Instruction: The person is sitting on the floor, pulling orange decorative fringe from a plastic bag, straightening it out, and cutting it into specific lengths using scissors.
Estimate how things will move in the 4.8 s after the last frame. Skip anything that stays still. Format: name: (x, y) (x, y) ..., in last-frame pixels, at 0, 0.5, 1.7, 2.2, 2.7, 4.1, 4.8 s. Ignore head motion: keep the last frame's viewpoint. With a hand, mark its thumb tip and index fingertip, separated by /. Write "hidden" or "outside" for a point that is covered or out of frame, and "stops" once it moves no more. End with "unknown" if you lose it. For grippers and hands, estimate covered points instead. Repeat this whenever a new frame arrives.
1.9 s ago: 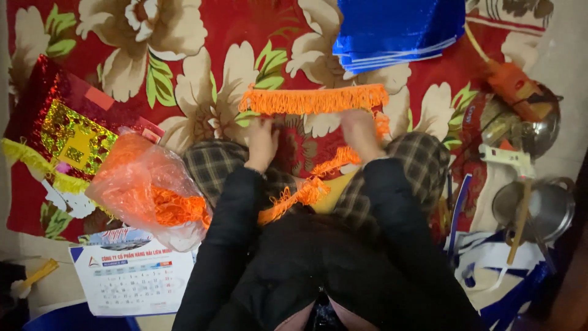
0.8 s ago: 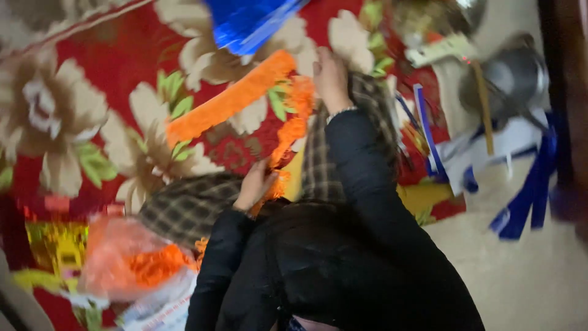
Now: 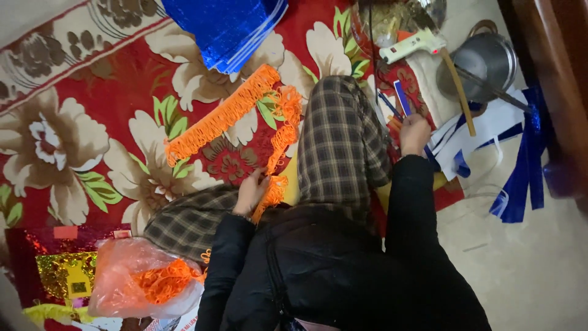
long orange fringe trim: (275, 170) (276, 167) (269, 183) (260, 217) (260, 217) (271, 174) (247, 184)
thin wooden stick: hidden hidden hidden (228, 199) (235, 184) (289, 75) (286, 87)
left hand: (269, 179)/(267, 170) (272, 174)/(269, 167) (263, 167)/(263, 163) (239, 175)/(247, 175) (222, 167)/(228, 167) (283, 179)/(273, 167) (254, 194)/(251, 185)
right hand: (407, 121)/(405, 120) (419, 101)/(415, 96) (332, 110)/(325, 101) (253, 177)/(249, 169) (286, 161)/(281, 154) (309, 91)/(309, 86) (297, 106)/(293, 105)

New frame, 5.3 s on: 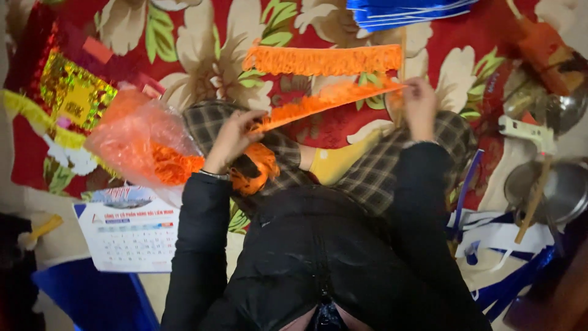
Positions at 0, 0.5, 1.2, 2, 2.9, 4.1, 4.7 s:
long orange fringe trim: (294, 112) (291, 116) (294, 136) (278, 144) (297, 105) (306, 98) (306, 94)
left hand: (262, 138)/(266, 116) (238, 129)/(244, 120) (129, 149)/(155, 133) (160, 142)/(155, 134) (252, 116)/(249, 115) (251, 90)/(250, 91) (248, 81)/(245, 86)
right hand: (405, 90)/(404, 85) (440, 97)/(439, 91) (482, 117)/(477, 108) (437, 130)/(434, 125) (411, 111)/(415, 106) (404, 90)/(406, 86) (409, 82)/(412, 85)

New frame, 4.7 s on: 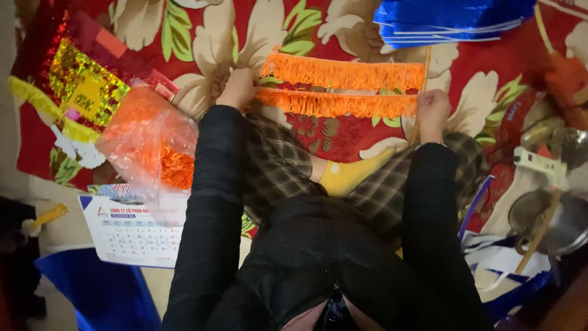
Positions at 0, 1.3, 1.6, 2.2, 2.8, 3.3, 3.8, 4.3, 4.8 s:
short orange fringe strip: (343, 74) (343, 74) (343, 74) (343, 74) (343, 74) (343, 74) (343, 74) (343, 74) (348, 89)
long orange fringe trim: (317, 103) (329, 99) (319, 123) (319, 127) (313, 128) (301, 157) (293, 159) stops
left hand: (259, 86)/(256, 90) (267, 97)/(263, 101) (279, 146)/(279, 147) (283, 144)/(282, 145) (281, 144)/(281, 147) (275, 173)/(274, 176) (277, 167)/(282, 164) stops
right hand: (420, 95)/(424, 97) (421, 98)/(420, 98) (391, 89)/(393, 80) (415, 103)/(417, 96) (359, 124)/(357, 119) (359, 121)/(356, 117) (305, 105)/(302, 103) (294, 92)/(292, 91) (297, 87)/(296, 67)

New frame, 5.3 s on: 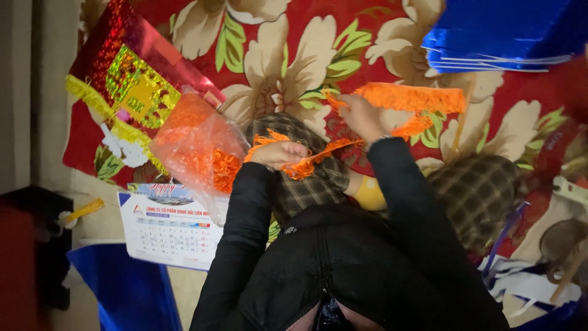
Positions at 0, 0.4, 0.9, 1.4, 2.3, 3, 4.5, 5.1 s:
short orange fringe strip: (400, 97) (475, 126) (504, 134) (496, 137) stops
long orange fringe trim: (317, 157) (333, 141) (322, 146) (310, 139) (355, 95) (357, 99) (360, 96) (367, 89)
left hand: (300, 160)/(303, 161) (284, 160)/(286, 160) (286, 161)/(287, 162) (289, 156)/(291, 156) (285, 85)/(286, 75) (299, 77)/(296, 76) (284, 67)/(282, 68) (291, 57)/(287, 60)
right hand: (346, 110)/(340, 99) (535, 150)/(520, 146) (516, 144)/(527, 133) (391, 113)/(397, 110) (460, 97)/(460, 99) (456, 101)/(459, 104) (461, 94)/(464, 94) (469, 87)/(473, 90)

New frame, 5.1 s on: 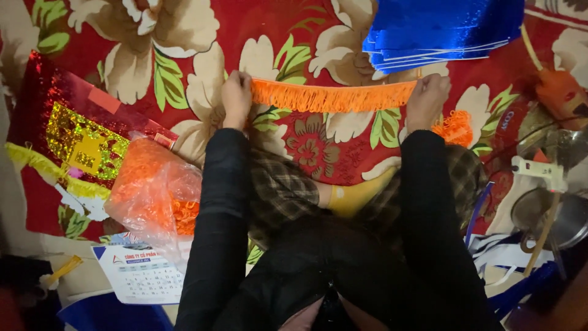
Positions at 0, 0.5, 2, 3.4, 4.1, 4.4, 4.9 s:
long orange fringe trim: (326, 97) (326, 96) (324, 86) (331, 77) (291, 115) stops
red-handled scissors: hidden hidden (474, 194) (473, 200) (331, 172) stops
left hand: (249, 79)/(246, 81) (249, 78)/(250, 81) (265, 89)/(263, 92) (270, 95)/(268, 94) (281, 117)/(282, 110) (281, 119)/(285, 110) (284, 120)/(288, 111)
right hand: (420, 81)/(423, 84) (426, 83)/(422, 82) (485, 212)/(484, 210) (456, 223)/(472, 211) (333, 185)/(326, 176) (328, 185)/(321, 182) (328, 182)/(323, 181)

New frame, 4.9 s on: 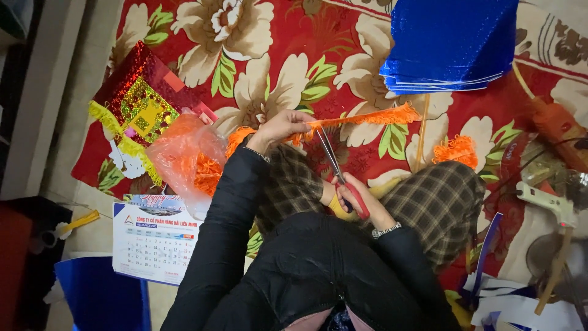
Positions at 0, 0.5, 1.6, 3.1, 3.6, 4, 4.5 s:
long orange fringe trim: (315, 127) (313, 140) (252, 142) (265, 152) (306, 142) (336, 142) (352, 122)
short orange fringe strip: hidden hidden (373, 128) (444, 141) stops
red-handled scissors: (341, 177) (337, 163) (354, 159) (371, 140) (449, 117) (488, 114) (487, 138)
left hand: (311, 126)/(315, 121) (323, 138)/(329, 128) (321, 161)/(322, 160) (345, 160)/(342, 129) (239, 161)/(240, 156) (247, 172)/(248, 167) (268, 114)/(268, 110)
right hand: (340, 184)/(335, 184) (335, 172)/(328, 167) (338, 173)/(343, 159) (361, 148)/(369, 128) (427, 118)/(443, 100) (469, 109)/(489, 93) (483, 130)/(498, 119)

